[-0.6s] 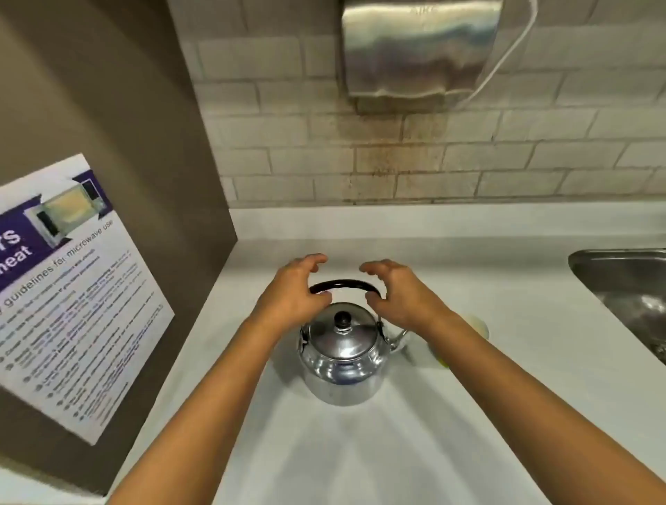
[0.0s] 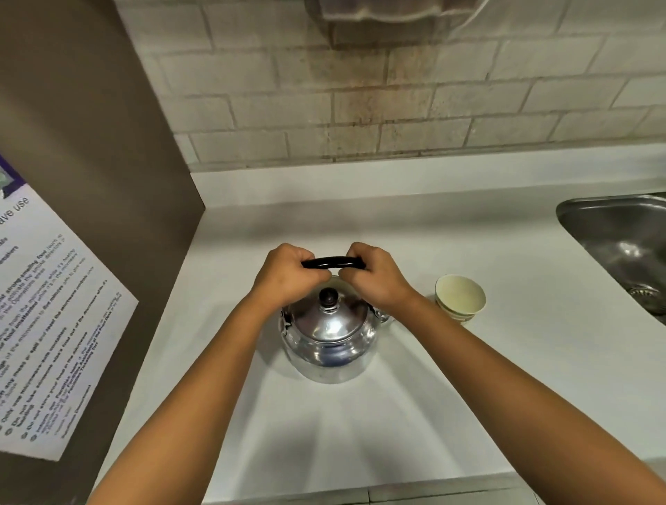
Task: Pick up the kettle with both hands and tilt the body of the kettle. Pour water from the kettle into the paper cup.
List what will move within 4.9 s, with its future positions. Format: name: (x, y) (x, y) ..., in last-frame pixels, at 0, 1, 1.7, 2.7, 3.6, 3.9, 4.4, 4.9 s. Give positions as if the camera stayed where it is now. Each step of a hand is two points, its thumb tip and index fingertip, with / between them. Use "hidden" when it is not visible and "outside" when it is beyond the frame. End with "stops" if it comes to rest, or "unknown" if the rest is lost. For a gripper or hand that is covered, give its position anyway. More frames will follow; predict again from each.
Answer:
silver metal kettle with black handle: (329, 328) (347, 302) (366, 301) (374, 287) (378, 277) stops
left hand: (325, 276)/(313, 283) (346, 243)/(336, 251) (378, 238)/(375, 246) (409, 221)/(399, 227) (423, 212)/(419, 216) (426, 210)/(421, 214) (425, 207)/(424, 209) (425, 206)/(423, 208)
right hand: (346, 274)/(350, 273) (371, 326)/(394, 293) (385, 319)/(394, 292) (391, 307)/(394, 293) (390, 298)/(385, 288) stops

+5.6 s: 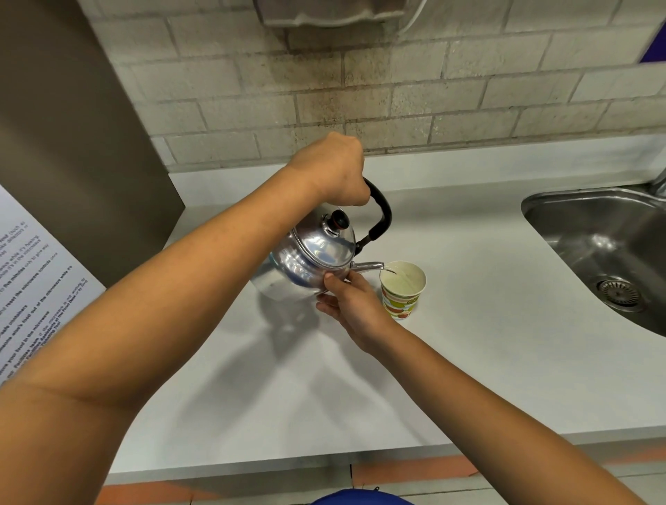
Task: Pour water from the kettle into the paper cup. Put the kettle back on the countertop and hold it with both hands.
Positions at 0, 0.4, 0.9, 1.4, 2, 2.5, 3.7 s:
silver metal kettle with black handle: (307, 251) (308, 251) (309, 251) (299, 261) (283, 285) (273, 292) (274, 304)
left hand: (351, 189)/(344, 189) (354, 188)/(346, 188) (357, 188)/(349, 188) (327, 201)/(318, 207) (280, 233)/(272, 236) (265, 245)/(258, 246) (261, 257)/(253, 261)
right hand: (322, 275)/(322, 270) (322, 275)/(322, 268) (323, 275)/(321, 269) (318, 290)/(326, 278) (308, 303)/(325, 280) (302, 240)/(298, 220) (297, 253)/(290, 236)

